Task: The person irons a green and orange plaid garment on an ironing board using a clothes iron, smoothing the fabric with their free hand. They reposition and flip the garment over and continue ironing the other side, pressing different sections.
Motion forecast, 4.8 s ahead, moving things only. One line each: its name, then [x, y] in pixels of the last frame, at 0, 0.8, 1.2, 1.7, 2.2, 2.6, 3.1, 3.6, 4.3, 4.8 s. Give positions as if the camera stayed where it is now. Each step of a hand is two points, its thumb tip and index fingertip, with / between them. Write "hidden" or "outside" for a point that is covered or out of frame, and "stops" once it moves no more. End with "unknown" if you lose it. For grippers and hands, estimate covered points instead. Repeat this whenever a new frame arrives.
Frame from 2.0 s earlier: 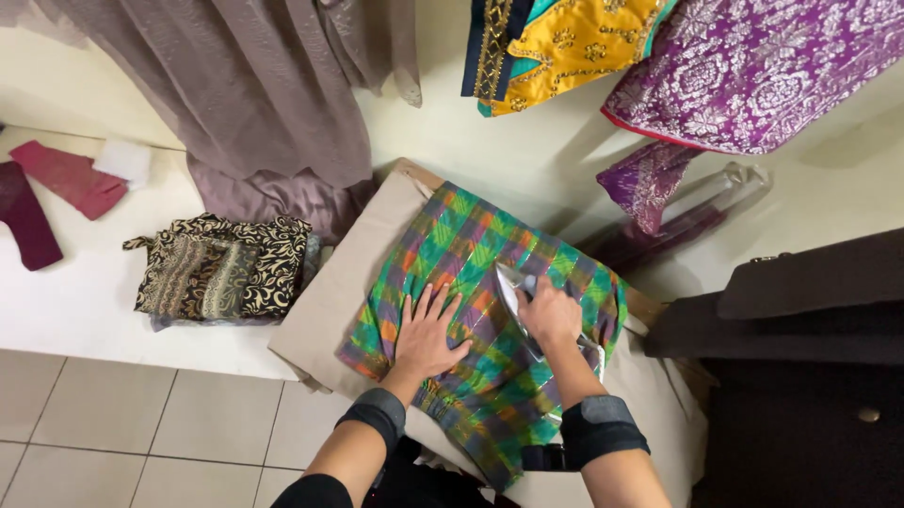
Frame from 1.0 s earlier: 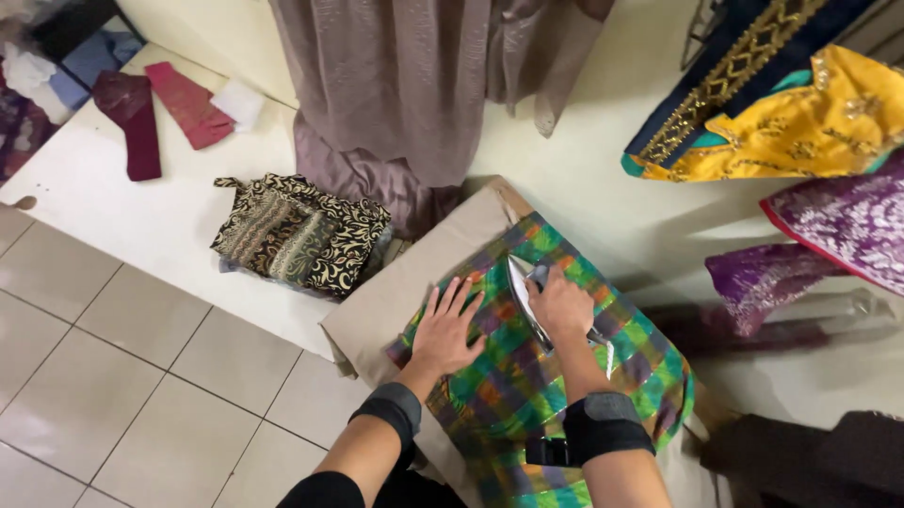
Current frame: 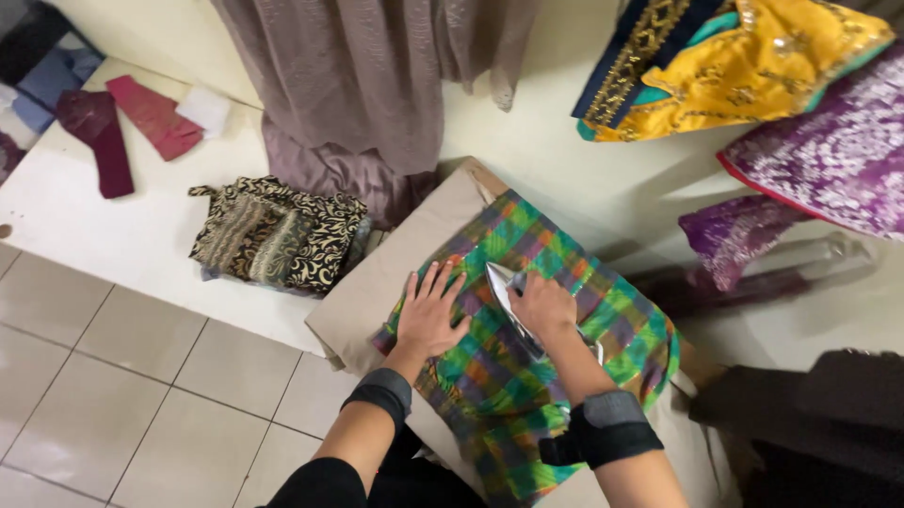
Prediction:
blue and silver clothes iron: [520, 305] [602, 386] [682, 408] [715, 455] stops
green and orange plaid garment: [520, 341] [520, 341] [520, 341] [520, 341] [520, 341] [540, 344] [535, 337] [527, 345] [519, 322] [521, 316]
left hand: [467, 320]/[462, 275] [471, 315]/[467, 272] [468, 311]/[466, 275] [458, 308]/[463, 279] [447, 321]/[453, 290] [430, 320]/[426, 284] [415, 343]/[414, 313] [406, 354]/[413, 309] [438, 371]/[447, 345] [434, 362]/[434, 342]
right hand: [510, 291]/[534, 289] [599, 371]/[617, 380] [706, 413]/[699, 420] [733, 486]/[719, 474] [722, 486]/[731, 497] [599, 464]/[626, 479] [536, 458]/[574, 459] [497, 473]/[570, 459] [445, 384]/[471, 374] [426, 394]/[451, 362]

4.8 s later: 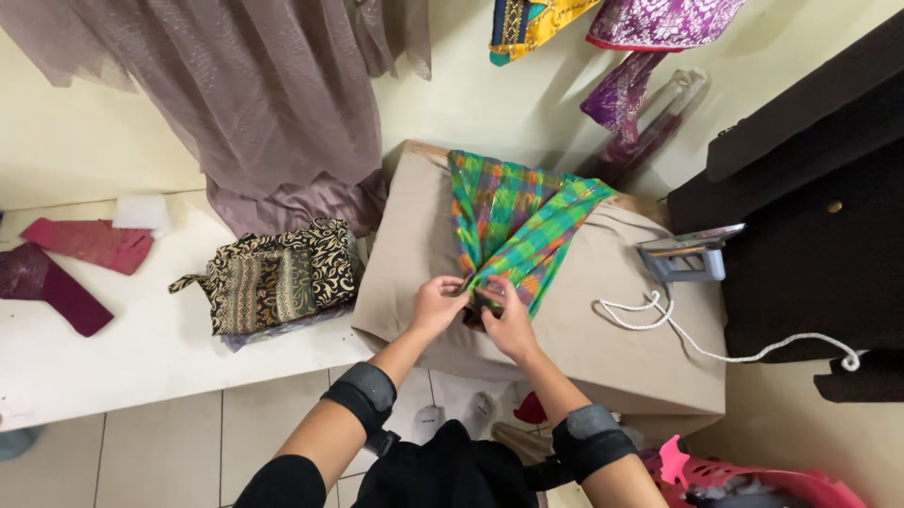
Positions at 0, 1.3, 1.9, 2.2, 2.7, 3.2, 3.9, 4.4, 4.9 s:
green and orange plaid garment: [516, 223] [515, 215] [505, 221] [513, 210] [503, 211] [504, 213] [502, 212] [499, 209] [484, 219]
left hand: [471, 294]/[460, 282] [526, 228]/[514, 226] [508, 227]/[506, 226] [481, 223]/[477, 222] [465, 237]/[450, 232] [480, 204]/[464, 207] [468, 199]/[467, 203] [456, 200]/[452, 203] [451, 230]/[430, 225]
right hand: [483, 313]/[488, 278] [580, 192]/[593, 196] [579, 169]/[578, 167] [536, 141]/[537, 136] [506, 165]/[516, 151] [524, 149]/[534, 150] [509, 141]/[535, 143] [487, 121]/[490, 123] [497, 157]/[513, 141]

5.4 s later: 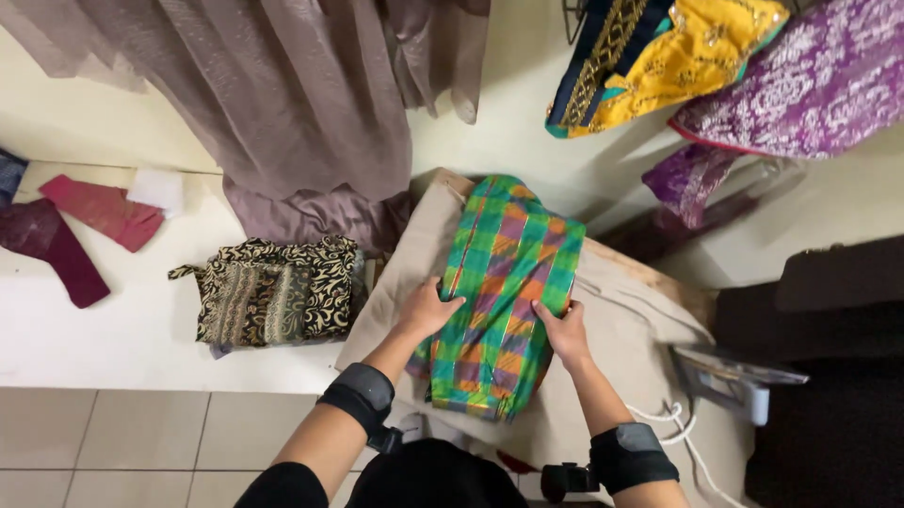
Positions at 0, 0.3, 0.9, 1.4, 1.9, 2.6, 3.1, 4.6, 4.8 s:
green and orange plaid garment: [501, 294] [504, 290] [508, 287] [507, 288] [498, 289] [500, 290] [497, 291] [544, 291] [552, 291]
left hand: [461, 301]/[438, 286] [432, 321]/[425, 310] [425, 357]/[422, 341] [426, 353]/[427, 340] [427, 358]/[416, 340] [454, 308]/[442, 284] [470, 232]/[456, 217] [520, 198]/[535, 174] [526, 213]/[541, 175]
right hand: [530, 298]/[562, 300] [489, 347]/[511, 322] [447, 397]/[447, 368] [434, 378]/[441, 364] [440, 381]/[438, 365] [533, 324]/[556, 311] [562, 249]/[576, 254] [633, 236]/[665, 229] [623, 262]/[654, 226]

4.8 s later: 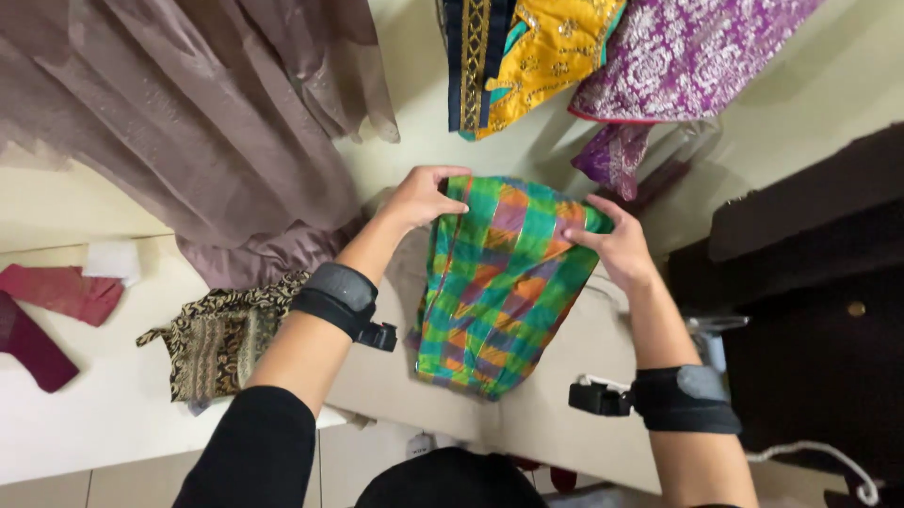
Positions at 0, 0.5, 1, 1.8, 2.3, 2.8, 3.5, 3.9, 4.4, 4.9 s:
green and orange plaid garment: [500, 278] [549, 227] [503, 291] [503, 292] [492, 295] [484, 297] [486, 293] [485, 294] [491, 291] [479, 295]
left hand: [461, 210]/[469, 173] [472, 185]/[486, 174] [381, 320]/[367, 316] [425, 295]/[413, 274] [441, 257]/[431, 256] [424, 252]/[422, 253] [407, 328]/[361, 319] [441, 342]/[426, 354] [430, 335]/[415, 336] [428, 324]/[404, 326]
right hand: [558, 240]/[581, 202] [624, 241]/[641, 233] [453, 404]/[455, 383] [537, 279]/[550, 276] [511, 218]/[508, 207] [489, 192]/[491, 190] [527, 224]/[560, 223] [526, 238]/[552, 232] [554, 234]/[570, 241] [531, 271]/[556, 260]

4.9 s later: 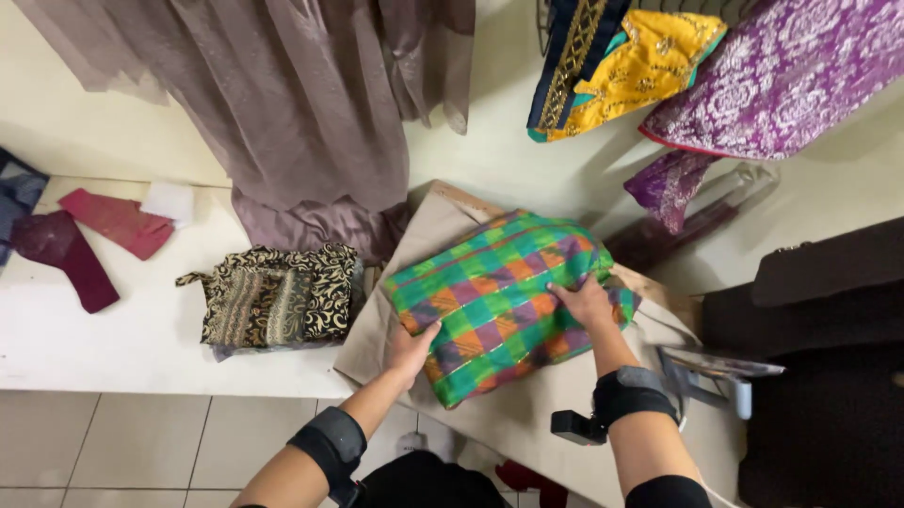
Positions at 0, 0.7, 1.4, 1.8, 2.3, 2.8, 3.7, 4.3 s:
green and orange plaid garment: [499, 302] [524, 313] [501, 343] [508, 345] [513, 345] [521, 339] [507, 335] [505, 325]
left hand: [446, 321]/[421, 319] [448, 289]/[425, 274] [419, 295]/[407, 288] [452, 280]/[454, 256] [469, 261]/[469, 251] [469, 252]/[464, 240] [504, 345]/[513, 311] [506, 367]/[522, 335]
right hand: [554, 288]/[579, 281] [592, 332]/[617, 333] [550, 389]/[593, 379] [601, 330]/[618, 319] [612, 297]/[624, 303] [612, 279]/[626, 288] [604, 399]/[612, 394] [593, 415]/[596, 409]

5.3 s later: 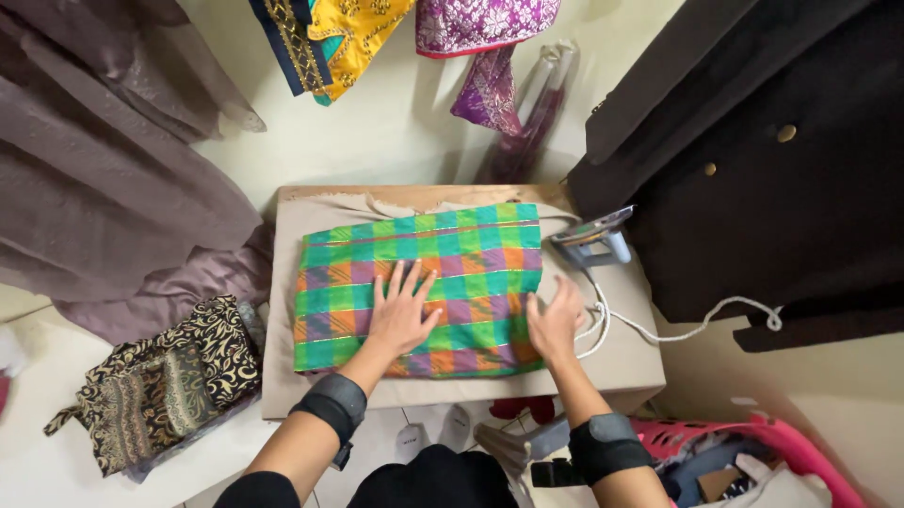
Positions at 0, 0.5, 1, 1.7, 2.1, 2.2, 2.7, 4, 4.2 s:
blue and silver clothes iron: [593, 238] [590, 236] [547, 214] [396, 278] [377, 266] [371, 274] [346, 249] [350, 294] [353, 284]
left hand: [441, 309]/[435, 272] [469, 303]/[458, 261] [410, 282]/[388, 250] [355, 310]/[310, 284] [355, 315]/[305, 288] [355, 316]/[304, 289] [353, 316]/[304, 289] [336, 323]/[295, 302] [320, 341]/[286, 324]
right hand: [531, 296]/[556, 277] [586, 250]/[614, 251] [552, 231]/[568, 229] [385, 281]/[405, 261] [366, 266]/[392, 248] [358, 270]/[383, 251] [326, 247]/[350, 228] [338, 286]/[362, 267] [339, 285]/[363, 263]

